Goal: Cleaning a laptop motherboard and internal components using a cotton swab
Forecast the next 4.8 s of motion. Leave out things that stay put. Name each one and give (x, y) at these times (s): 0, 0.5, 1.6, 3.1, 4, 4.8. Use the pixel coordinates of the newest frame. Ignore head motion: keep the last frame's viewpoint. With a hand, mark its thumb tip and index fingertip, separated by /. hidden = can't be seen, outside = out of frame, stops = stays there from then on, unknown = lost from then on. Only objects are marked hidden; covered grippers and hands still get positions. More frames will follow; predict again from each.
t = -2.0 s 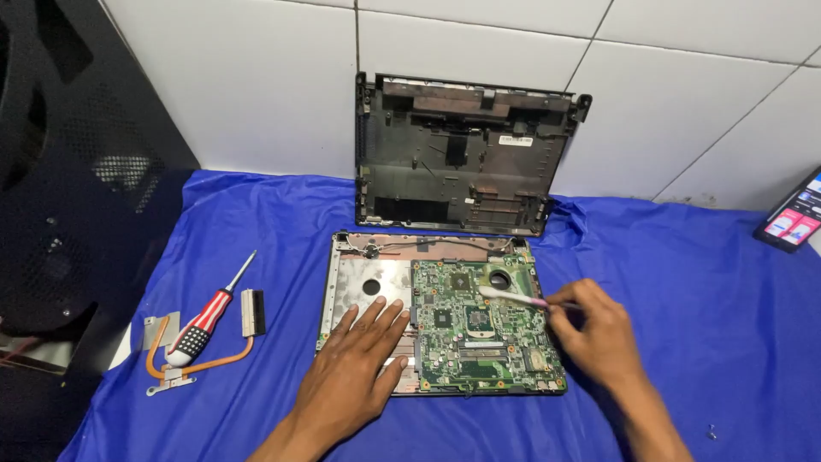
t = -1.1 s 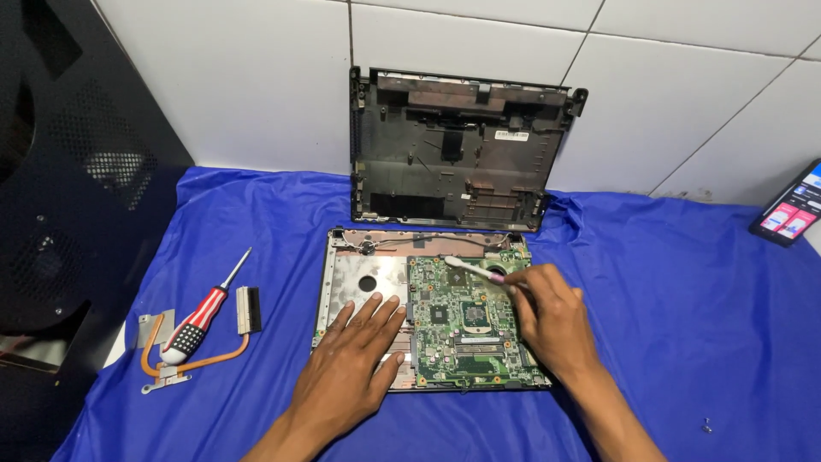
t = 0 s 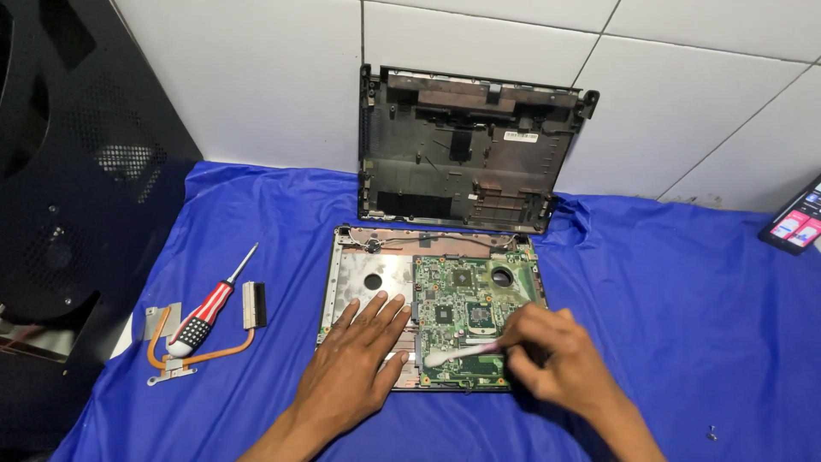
white and pink toothbrush: (482, 348) (477, 336) (499, 352) (492, 341) (512, 320) (522, 331)
right hand: (514, 352)/(500, 353) (506, 340)/(502, 343) (532, 346)/(521, 349) (523, 338)/(516, 341) (544, 325)/(534, 324) (557, 331)/(550, 332)

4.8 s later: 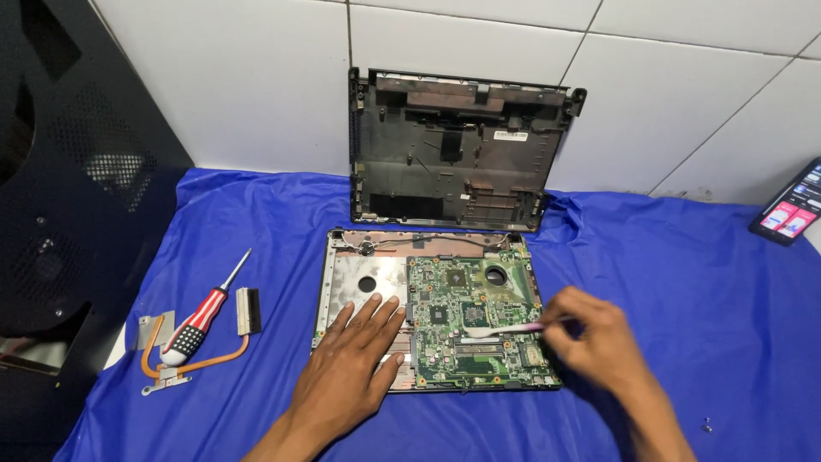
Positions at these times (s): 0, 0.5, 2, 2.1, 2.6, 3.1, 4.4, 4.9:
white and pink toothbrush: (516, 329) (511, 331) (515, 321) (521, 298) (465, 316) (433, 277) (401, 343) (388, 357)
left hand: (400, 357)/(404, 310) (401, 358)/(404, 308) (400, 358)/(403, 310) (401, 358)/(404, 310) (426, 353)/(429, 322) (411, 306)/(419, 298) (380, 347)/(378, 346) (365, 362)/(373, 359)
right hand: (550, 327)/(543, 328) (545, 329)/(536, 329) (553, 323)/(537, 320) (561, 310)/(549, 309) (501, 348)/(492, 342) (497, 345)/(511, 310) (532, 291)/(546, 252) (531, 292)/(545, 252)

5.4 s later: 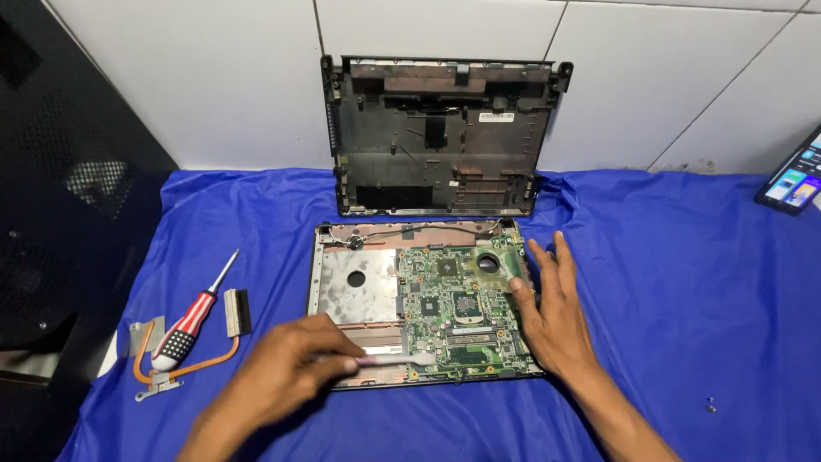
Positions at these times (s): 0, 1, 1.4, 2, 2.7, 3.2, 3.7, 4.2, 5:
white and pink toothbrush: (380, 359) (400, 359) (381, 348) (382, 328) (376, 317) (369, 310) (366, 321) (438, 348) (433, 320)
left hand: (356, 365)/(365, 360) (380, 364)/(393, 358) (361, 350)/(369, 343) (360, 334)/(365, 329) (359, 324)/(355, 326) (349, 319)/(342, 318) (350, 329)/(345, 323) (415, 364)/(417, 355) (398, 354)/(398, 347)
right hand: (515, 281)/(532, 241) (518, 280)/(531, 242) (518, 282)/(530, 245) (517, 281)/(530, 245) (517, 282)/(528, 245) (517, 282)/(529, 246) (516, 284)/(528, 247) (449, 359)/(442, 314) (458, 340)/(444, 309)

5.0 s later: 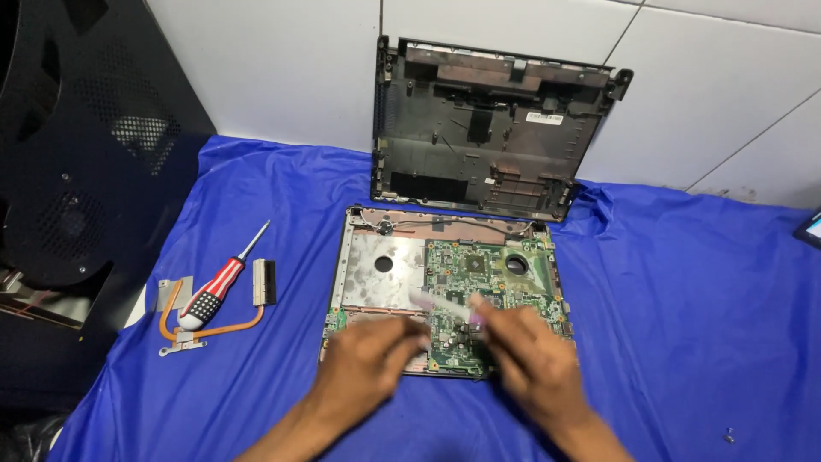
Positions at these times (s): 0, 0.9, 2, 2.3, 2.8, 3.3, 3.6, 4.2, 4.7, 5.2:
white and pink toothbrush: (464, 313) (442, 327) (442, 328) (446, 322) (520, 269) (493, 242) (483, 243) (552, 256) (549, 247) (536, 237)
heatsink with copper heat pipe: (227, 330) (227, 330) (227, 330) (227, 330) (227, 330) (227, 330) (227, 330) (227, 330) (227, 311) (254, 288)
screwdriver with stars-and-stripes handle: (221, 284) (221, 284) (221, 284) (221, 284) (221, 284) (221, 284) (221, 284) (221, 284) (221, 284) (291, 303)
left hand: (426, 343)/(427, 336) (418, 336)/(423, 288) (418, 339)/(422, 291) (420, 339)/(425, 291) (419, 338)/(421, 292) (416, 338)/(419, 295) (416, 339)/(419, 296) (332, 298)/(341, 305) (288, 293)/(246, 279) (273, 273)/(283, 251)
right hand: (486, 337)/(479, 304) (447, 382)/(439, 338) (441, 389)/(435, 340) (438, 385)/(436, 330) (534, 300)/(526, 277) (498, 249)/(492, 238) (482, 250)/(481, 240) (571, 255)/(560, 247) (571, 262)/(562, 251) (569, 275)/(554, 257)

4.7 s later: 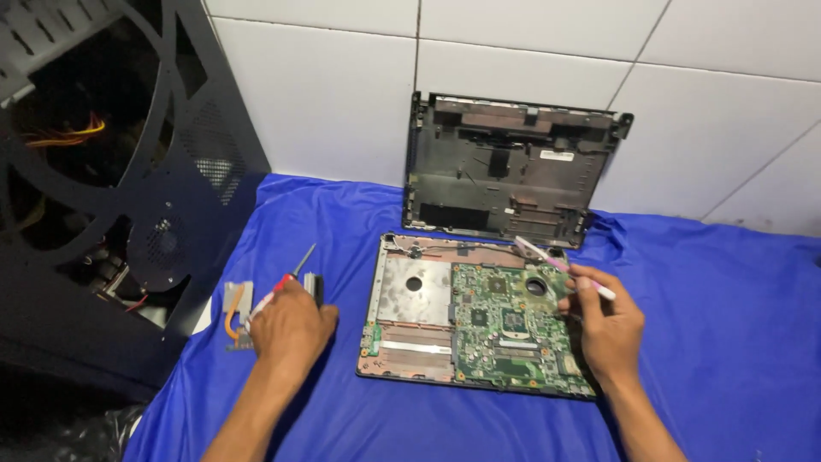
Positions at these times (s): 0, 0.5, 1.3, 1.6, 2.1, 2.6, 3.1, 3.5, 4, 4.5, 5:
white and pink toothbrush: (562, 266) (549, 257) (530, 304) (523, 316) (539, 311) (515, 326) (510, 343) (523, 333) (515, 333) (516, 336) (524, 326)
heatsink with copper heat pipe: (276, 321) (310, 292) (438, 311) (429, 314) (424, 329) (428, 329) (440, 335) (439, 336) (436, 332) stops
screwdriver with stars-and-stripes handle: (282, 285) (334, 310) (343, 302) stops
left hand: (326, 307)/(291, 294) (324, 280)/(330, 264) (471, 335)/(454, 281) (470, 348)/(456, 288) (472, 351)/(449, 291) (474, 353)/(454, 297) (480, 363)/(468, 306) stops
right hand: (582, 279)/(573, 269) (581, 291)/(566, 275) (552, 304)/(552, 303) (544, 316)/(544, 313) (558, 312)/(558, 313) (537, 324)/(538, 320) (527, 335)/(532, 337) (540, 327)/(546, 327) (533, 327)/(543, 330) (536, 331)/(539, 334) (547, 324)/(549, 327)

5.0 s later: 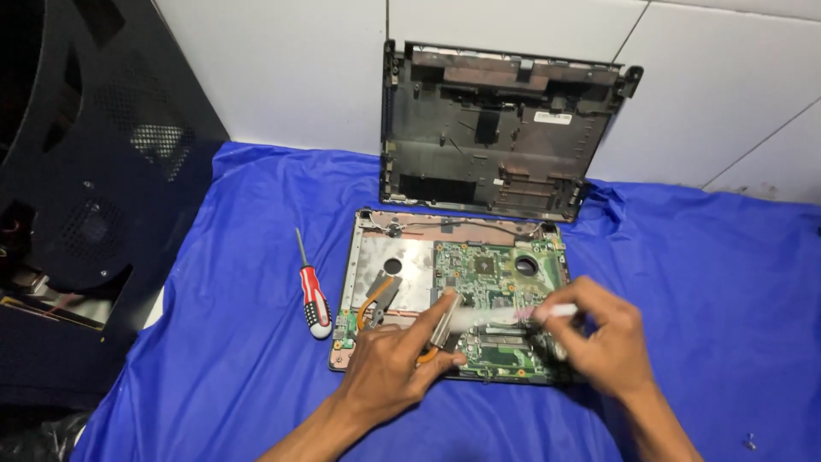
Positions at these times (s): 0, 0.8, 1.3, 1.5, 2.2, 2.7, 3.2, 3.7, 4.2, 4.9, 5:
white and pink toothbrush: (516, 314) (512, 312) (514, 304) (521, 306) (522, 322) (539, 315) (524, 324) (514, 324) (513, 318) (516, 322) (505, 330)
left hand: (463, 358)/(449, 295) (452, 351)/(449, 294) (452, 351)/(448, 293) (452, 354)/(443, 294) (464, 372)/(461, 309) (462, 376)/(460, 312) (458, 366)/(455, 305) (461, 372)/(461, 308) (457, 368)/(456, 306) (445, 356)/(439, 295) (455, 363)/(454, 304)
right hand: (541, 312)/(544, 315) (534, 313)/(547, 314) (537, 304)/(542, 304) (545, 307)/(544, 303) (543, 318)/(536, 315) (560, 309)/(558, 311) (545, 314)/(544, 315) (536, 317)/(535, 319) (536, 316)/(531, 315) (536, 316)/(537, 318) (518, 324)/(521, 324)

